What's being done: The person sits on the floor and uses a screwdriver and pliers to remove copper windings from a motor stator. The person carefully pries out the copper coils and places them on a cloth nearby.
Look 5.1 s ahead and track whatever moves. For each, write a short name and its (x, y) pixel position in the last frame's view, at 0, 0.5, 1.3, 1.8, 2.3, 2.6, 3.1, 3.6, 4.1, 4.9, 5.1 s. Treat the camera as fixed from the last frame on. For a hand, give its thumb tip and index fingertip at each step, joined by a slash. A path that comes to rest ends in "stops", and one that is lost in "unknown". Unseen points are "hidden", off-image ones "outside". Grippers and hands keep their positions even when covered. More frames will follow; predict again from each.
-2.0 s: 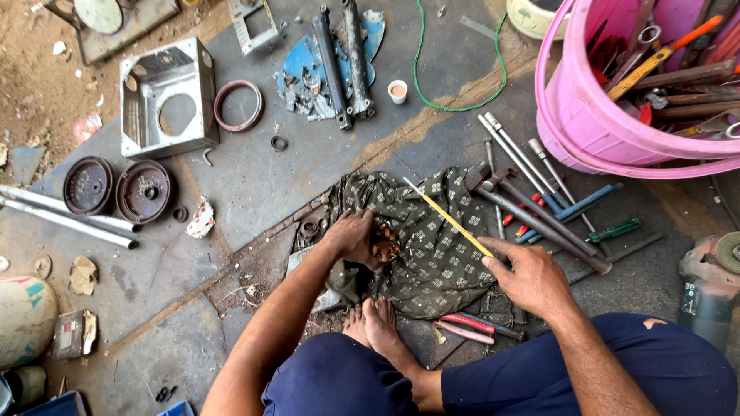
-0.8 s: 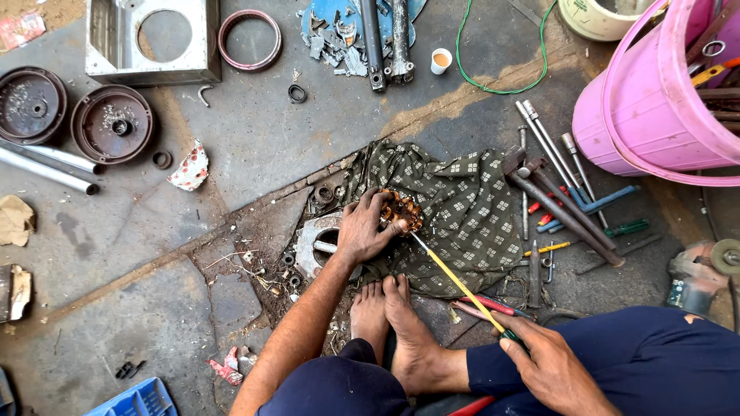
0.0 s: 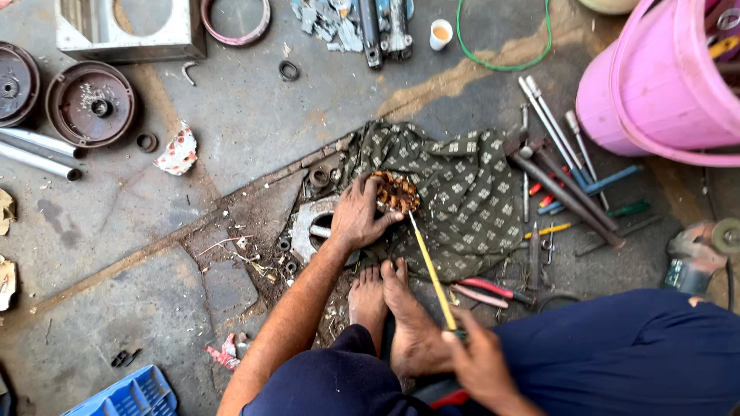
long yellow screwdriver with green handle: (439, 291) (455, 274) (462, 255) (476, 201) (449, 258) (437, 253) (468, 210) (472, 190) (473, 181) (484, 262) (475, 270)
left hand: (403, 216)/(376, 179) (406, 224)/(387, 195) (389, 210)/(394, 194) (383, 207)/(394, 195) (384, 206)/(393, 191) (388, 203)/(395, 188) (385, 200)/(395, 185) (381, 200)/(392, 186) (375, 196)/(388, 182) (383, 216)/(384, 184) (400, 226)/(379, 187)
right hand: (446, 332)/(449, 306) (478, 313)/(473, 282) (487, 290)/(470, 254) (501, 213)/(477, 196) (466, 296)/(459, 259) (451, 293)/(448, 258) (473, 230)/(454, 207) (478, 206)/(459, 184) (481, 191)/(459, 176) (507, 296)/(492, 259) (498, 300)/(481, 264)

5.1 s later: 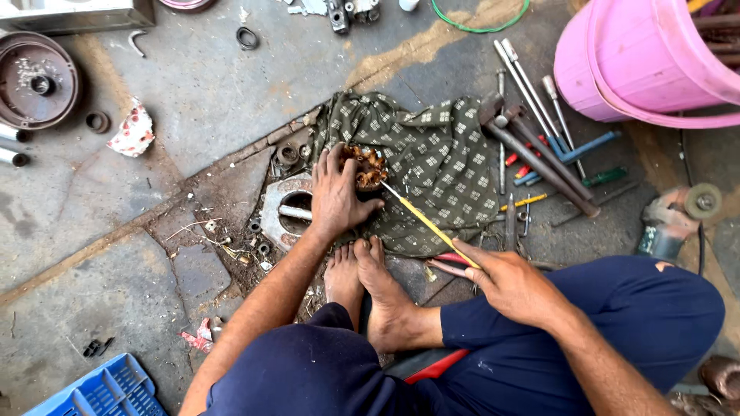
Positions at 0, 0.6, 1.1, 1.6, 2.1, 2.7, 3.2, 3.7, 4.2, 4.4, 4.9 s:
long yellow screwdriver with green handle: (449, 242) (462, 215) (409, 248) (432, 229) (431, 228) (453, 209) (462, 131) (459, 213) (453, 224) (464, 215) (429, 244)
left hand: (376, 203)/(355, 163) (383, 200)/(361, 168) (385, 198)/(360, 165) (386, 196)/(366, 170) (396, 186)/(364, 167) (386, 183)/(370, 169) (386, 182)/(368, 161) (387, 181)/(371, 166) (387, 188)/(369, 166) stops
right hand: (470, 270)/(455, 236) (485, 242)/(464, 213) (419, 296)/(420, 260) (447, 261)/(436, 226) (450, 259)/(432, 222) (457, 226)/(435, 197) (472, 141)/(449, 136) (484, 241)/(463, 207) (486, 256)/(464, 223) (484, 239)/(462, 208) (441, 273)/(436, 242)

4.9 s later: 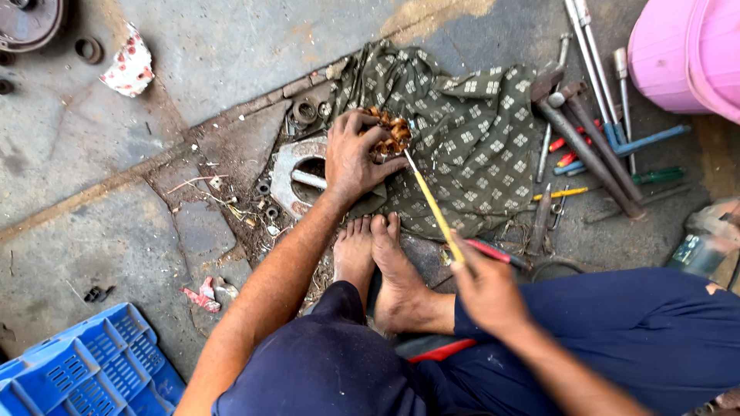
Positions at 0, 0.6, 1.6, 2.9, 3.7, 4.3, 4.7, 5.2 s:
motor stator with copper windings: (386, 133) (385, 133) (385, 137) (389, 148) (392, 147) (393, 147) (395, 145) (376, 144)
long yellow screwdriver with green handle: (445, 229) (456, 215) (459, 209) (477, 209) (483, 159) (443, 153) (490, 248) (485, 178)
left hand: (403, 163)/(386, 138) (402, 163)/(385, 137) (401, 167)/(383, 142) (405, 182)/(402, 124) (394, 168)/(404, 136) (394, 164)/(398, 126) (400, 169)/(398, 118) (382, 185)/(340, 121)
right hand: (455, 262)/(453, 227) (474, 254)/(465, 218) (474, 246)/(463, 209) (504, 247)/(494, 209) (498, 181)/(483, 156) (475, 178)/(467, 164) (521, 290)/(524, 258) (501, 219)/(520, 205)

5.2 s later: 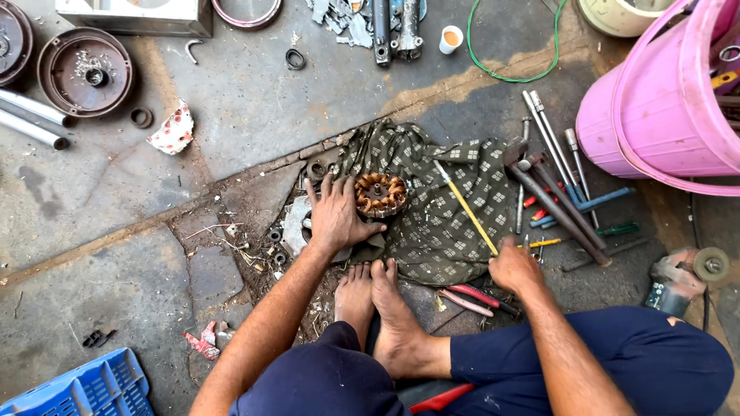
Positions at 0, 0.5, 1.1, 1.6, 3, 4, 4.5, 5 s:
motor stator with copper windings: (379, 194) (388, 195) (369, 147) (342, 165) (374, 203) (386, 217) (371, 200) (370, 191)
pliers with red and pink handles: (475, 300) (475, 300) (475, 300) (475, 300) (475, 300) (475, 300) (458, 302) (485, 285)
left hand: (386, 230)/(347, 175) (402, 228)/(363, 167) (386, 184)/(343, 111) (370, 199)/(306, 127) (380, 228)/(370, 164) (389, 244)/(391, 185) (394, 232)/(354, 166) (396, 221)/(348, 166)
right hand: (494, 260)/(510, 246) (484, 255)/(509, 245) (472, 259)/(490, 241) (352, 224)/(361, 202) (426, 295)/(428, 265) (483, 282)/(482, 278) (468, 307)/(473, 298) (514, 309)/(506, 292)

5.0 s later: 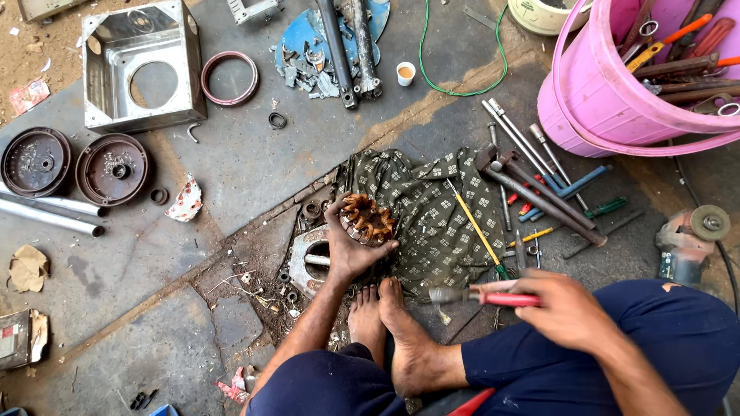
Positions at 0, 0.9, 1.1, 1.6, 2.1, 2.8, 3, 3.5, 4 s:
motor stator with copper windings: (367, 220) (370, 222) (372, 223) (381, 227) (371, 229) (368, 234) stops
pliers with red and pink handles: (488, 295) (420, 286) (413, 283) (409, 289) (403, 292) (395, 292) (395, 293) (398, 283) (396, 278)
left hand: (395, 244)/(342, 200) (397, 246)/(349, 203) (399, 253)/(353, 201) (402, 251)/(369, 206) (373, 226)/(355, 210) (373, 232)/(358, 209) (376, 233)/(363, 214) stops
right hand: (523, 315)/(513, 298) (432, 310)/(422, 302) (430, 313)/(424, 307) (434, 314)/(423, 310) (428, 315)/(419, 313) (418, 323)/(411, 320) (416, 324)/(407, 319) (409, 307)/(401, 304) (397, 297)/(402, 306)

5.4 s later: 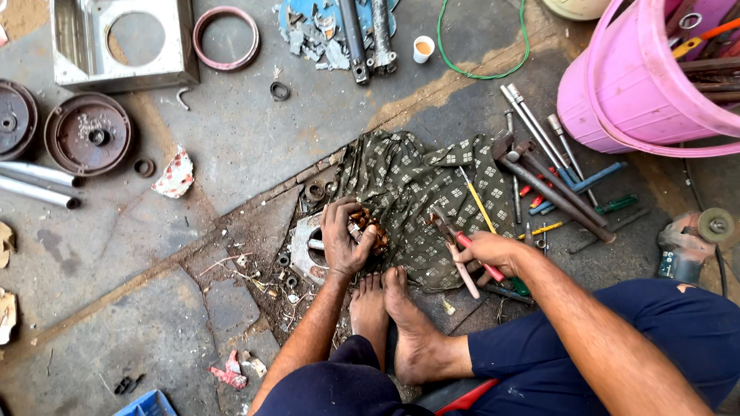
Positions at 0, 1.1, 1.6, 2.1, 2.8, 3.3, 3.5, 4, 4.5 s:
pliers with red and pink handles: (459, 246) (429, 279) (410, 282) (411, 278) (405, 278) (461, 232) (458, 236) (446, 252) (447, 256)
small copper coil piece: (435, 217) (419, 209) stops
small copper coil piece: hidden hidden hidden hidden hidden (437, 203) (434, 198) (427, 217) (426, 230)
right hand: (454, 257)/(453, 259) (441, 298)/(428, 287) (414, 295)/(392, 294) (403, 279)/(395, 283) (403, 290)/(401, 284) (461, 255)/(463, 231) (454, 251)/(448, 241) (448, 267)/(434, 256) (454, 274)/(439, 265)

